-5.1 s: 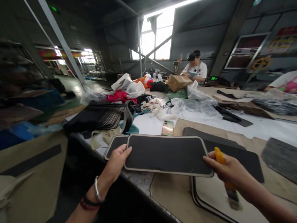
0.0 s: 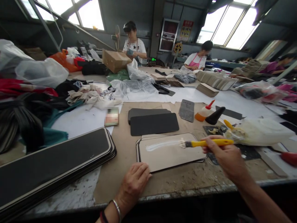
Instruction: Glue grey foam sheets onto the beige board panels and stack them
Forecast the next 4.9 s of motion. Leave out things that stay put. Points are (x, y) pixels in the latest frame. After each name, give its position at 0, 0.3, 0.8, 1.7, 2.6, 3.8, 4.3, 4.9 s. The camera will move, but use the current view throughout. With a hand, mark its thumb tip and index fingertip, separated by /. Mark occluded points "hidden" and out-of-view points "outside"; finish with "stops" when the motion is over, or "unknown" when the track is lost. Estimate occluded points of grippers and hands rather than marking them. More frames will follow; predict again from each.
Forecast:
yellow-handled glue brush: hidden (157, 144) (208, 138) (198, 159) (174, 171) (187, 143) (203, 148) (180, 158)
left hand: (149, 174)/(153, 171) (146, 173)/(150, 170) (143, 175)/(149, 171) (143, 176)/(148, 173) (143, 175)/(148, 173) (141, 174)/(147, 171) (139, 176)/(146, 172) (142, 173)/(148, 171)

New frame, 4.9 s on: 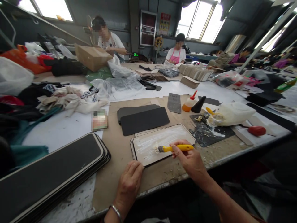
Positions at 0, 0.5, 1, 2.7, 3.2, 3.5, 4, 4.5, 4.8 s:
yellow-handled glue brush: (173, 148) (162, 151) (182, 153) (165, 111) (167, 102) (178, 98) (196, 132) (183, 128) (182, 129)
dark grey foam sheet: (145, 121) (145, 121) (145, 121) (149, 117) (149, 112) (145, 116) (165, 152) (164, 147) (163, 145)
right hand: (173, 147)/(173, 147) (166, 145)/(166, 146) (186, 149)/(186, 149) (161, 113)/(164, 114) (164, 103)/(165, 103) (172, 100)/(175, 100) (189, 132)/(191, 135) (180, 130)/(183, 131) (180, 131)/(183, 132)

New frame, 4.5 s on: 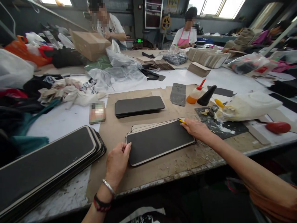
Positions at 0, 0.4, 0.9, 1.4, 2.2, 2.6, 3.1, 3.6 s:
yellow-handled glue brush: (185, 123) (184, 124) (184, 123) (191, 128) (191, 129) (196, 137) (196, 137) (194, 135)
beige board panel: (161, 142) (161, 142) (161, 142) (155, 145) (155, 145) (155, 146) (155, 147) (153, 148)
dark grey foam sheet: (161, 142) (161, 140) (160, 141) (155, 145) (156, 145) (154, 145) (154, 146) (153, 147)
left hand: (130, 144)/(129, 152) (130, 144)/(128, 153) (131, 144)/(128, 151) (128, 146)/(123, 154) (129, 148)/(127, 151) (126, 148)/(127, 152) (128, 150)/(126, 153) (130, 152)/(127, 152)
right hand: (182, 125)/(185, 125) (181, 126)/(185, 126) (181, 125)/(185, 126) (182, 130)/(188, 131) (183, 131)/(188, 132) (180, 133)/(189, 136) (180, 135)/(189, 138) (182, 135)/(188, 137)

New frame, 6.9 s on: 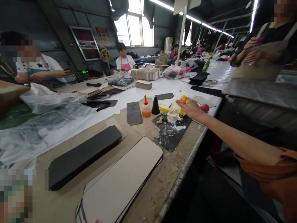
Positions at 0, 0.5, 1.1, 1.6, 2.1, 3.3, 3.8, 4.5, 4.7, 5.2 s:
yellow-handled glue brush: (182, 108) (173, 110) (177, 109) (162, 139) (108, 184) (135, 160) (114, 218) outside outside (133, 183)
right hand: (176, 101)/(179, 106) (170, 109)/(170, 109) (175, 110)/(175, 110) (157, 135)/(163, 134) (101, 181)/(111, 175) (131, 161)/(133, 161) (113, 217)/(114, 215) outside outside (128, 184)/(132, 180)

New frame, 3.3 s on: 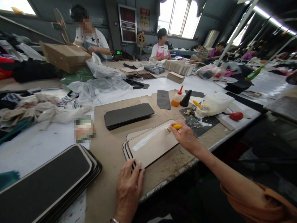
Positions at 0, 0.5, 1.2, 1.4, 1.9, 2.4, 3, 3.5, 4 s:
yellow-handled glue brush: (174, 128) (161, 151) (169, 159) (156, 177) (171, 140) (153, 136) (171, 143) (180, 148) (160, 156)
left hand: (142, 170)/(141, 163) (141, 172)/(140, 167) (139, 173)/(139, 168) (139, 174)/(139, 168) (139, 174)/(140, 169) (140, 175)/(139, 168) (140, 175)/(139, 169) (137, 177)/(139, 169) (133, 179)/(137, 170)
right hand: (171, 127)/(171, 128) (161, 150)/(160, 151) (168, 162)/(164, 160) (156, 179)/(152, 178) (169, 139)/(169, 139) (153, 134)/(152, 135) (173, 142)/(171, 143) (179, 146)/(178, 145) (160, 156)/(158, 155)

